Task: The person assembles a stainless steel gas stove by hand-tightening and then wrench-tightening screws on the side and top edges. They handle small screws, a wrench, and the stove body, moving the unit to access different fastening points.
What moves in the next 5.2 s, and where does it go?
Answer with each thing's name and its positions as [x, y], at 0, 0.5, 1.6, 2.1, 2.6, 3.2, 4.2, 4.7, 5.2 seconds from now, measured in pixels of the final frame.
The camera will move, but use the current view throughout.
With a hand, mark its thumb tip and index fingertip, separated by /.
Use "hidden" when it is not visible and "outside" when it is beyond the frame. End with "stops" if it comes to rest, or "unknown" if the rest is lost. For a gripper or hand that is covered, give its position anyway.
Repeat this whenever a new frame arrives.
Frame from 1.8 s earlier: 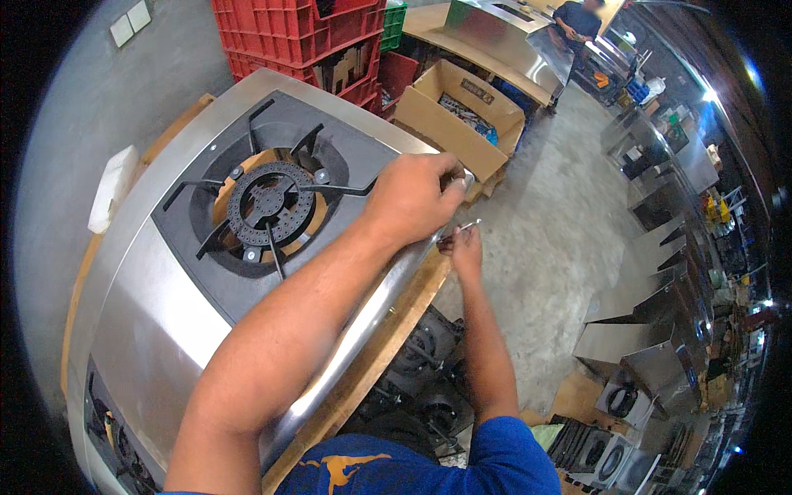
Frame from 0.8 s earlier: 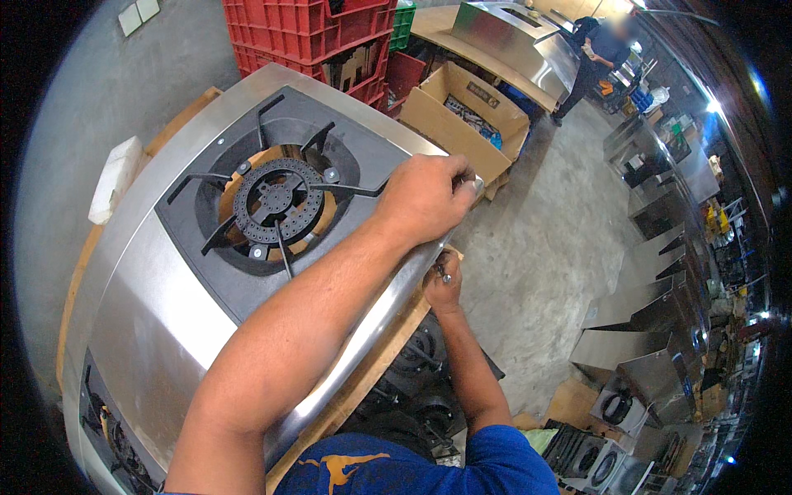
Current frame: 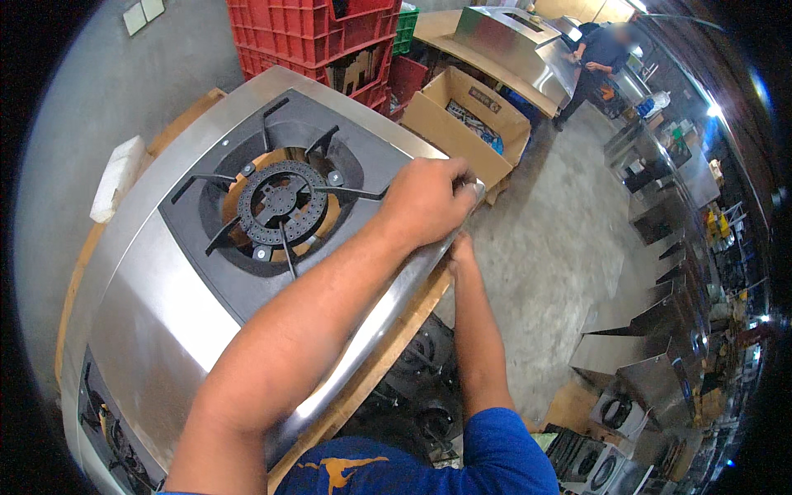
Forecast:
small silver wrench: [460, 235] [451, 264] [461, 245] [472, 231] [470, 247] [437, 277] [463, 241] [447, 256] [478, 230]
right hand: [447, 224]/[444, 227] [444, 267]/[446, 256] [450, 253]/[449, 245] [457, 230]/[455, 229] [459, 248]/[462, 243] [427, 289]/[421, 268] [453, 250]/[454, 240] [447, 254]/[449, 242] [458, 238]/[459, 232]

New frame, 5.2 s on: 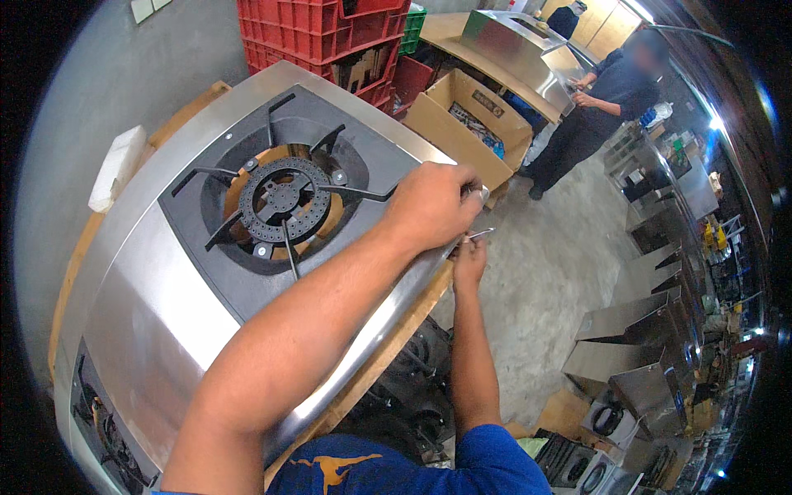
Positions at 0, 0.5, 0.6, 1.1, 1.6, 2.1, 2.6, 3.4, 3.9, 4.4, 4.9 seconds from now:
small silver wrench: [478, 234] [453, 232] [444, 235] [443, 238] [431, 246] [432, 250] [444, 228] [429, 234] [412, 391] outside outside
left hand: [477, 197]/[468, 186] [473, 195]/[467, 186] [473, 194]/[466, 184] [468, 192]/[462, 184] [467, 190]/[461, 180] [467, 192]/[461, 181] [468, 191]/[459, 181] [457, 193]/[451, 179] outside outside outside
right hand: [458, 241]/[459, 236] [445, 238]/[448, 232] [447, 229]/[447, 225] [441, 257]/[449, 232] [425, 255]/[434, 228] [434, 251]/[439, 227] [436, 257]/[442, 232] [418, 242]/[424, 222] [384, 411]/[405, 375] outside unknown

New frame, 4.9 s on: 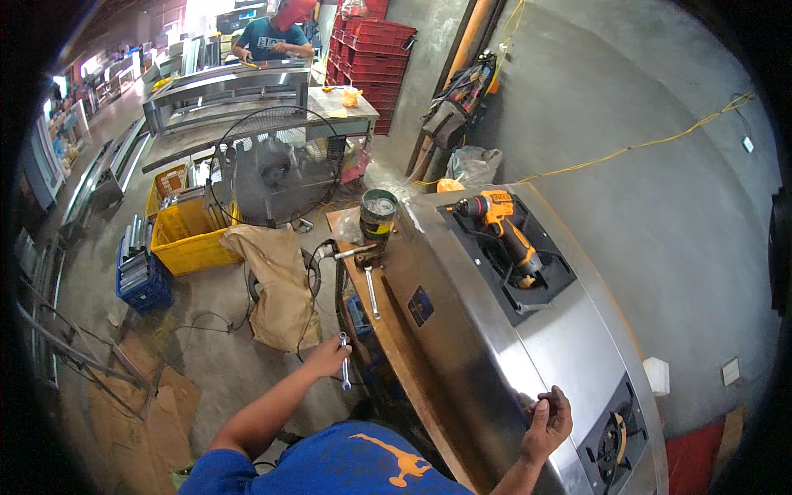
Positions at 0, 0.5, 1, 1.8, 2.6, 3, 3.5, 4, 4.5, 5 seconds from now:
small silver wrench: [344, 360] [351, 242] [373, 260] [351, 251] stops
left hand: [348, 348]/[344, 349] [360, 243]/[363, 243] [362, 273]/[370, 263] [343, 222]/[342, 219] [341, 240]/[343, 236] stops
right hand: [538, 401]/[546, 388] [504, 326]/[512, 322] [517, 329]/[528, 329] [524, 344]/[533, 343] [342, 243]/[346, 244] [353, 249]/[357, 253] [354, 250]/[357, 253] [351, 250]/[354, 251] stops

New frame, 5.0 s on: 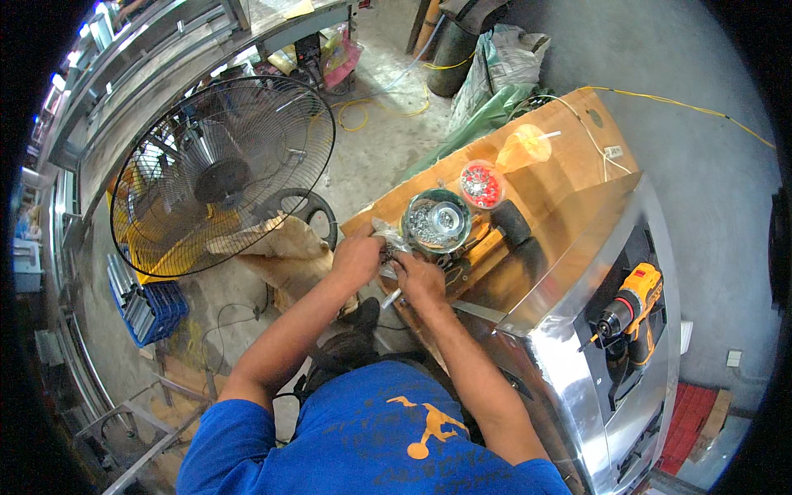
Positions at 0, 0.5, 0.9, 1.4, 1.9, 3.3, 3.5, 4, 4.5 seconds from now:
clear plastic bag of screws: [390, 245] [365, 241] [364, 231] [362, 229] [365, 231] [387, 250] [381, 246] [382, 239] [371, 229]
left hand: [374, 256]/[377, 249] [365, 248]/[364, 235] [357, 235]/[356, 225] [354, 233]/[355, 223] [358, 230]/[358, 219] [377, 261]/[376, 254] [369, 256]/[368, 252] [368, 255]/[372, 249] [366, 244]/[364, 242]
right hand: [394, 266]/[397, 259] [589, 410]/[594, 405] [621, 417]/[624, 414] [622, 424]/[628, 418] [624, 419]/[628, 414] [538, 422]/[544, 404] [385, 309]/[385, 298] [393, 256]/[393, 258] [375, 248]/[375, 250]

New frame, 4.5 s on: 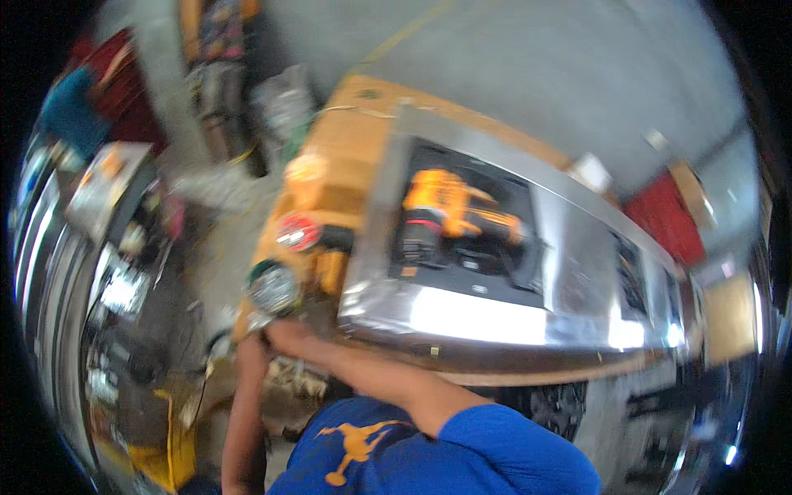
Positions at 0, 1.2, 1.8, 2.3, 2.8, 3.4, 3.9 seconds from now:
left hand: [264, 336]/[264, 336] [277, 329]/[270, 319] [562, 279]/[560, 272] [569, 281]/[569, 271] [555, 346]/[553, 338] [564, 282]/[565, 274] [568, 275]/[576, 260]
right hand: [270, 334]/[274, 335] [403, 389]/[402, 372] [589, 301]/[587, 293] [588, 304]/[587, 293] [560, 351]/[561, 344] [588, 289]/[590, 282] [496, 449]/[494, 447]

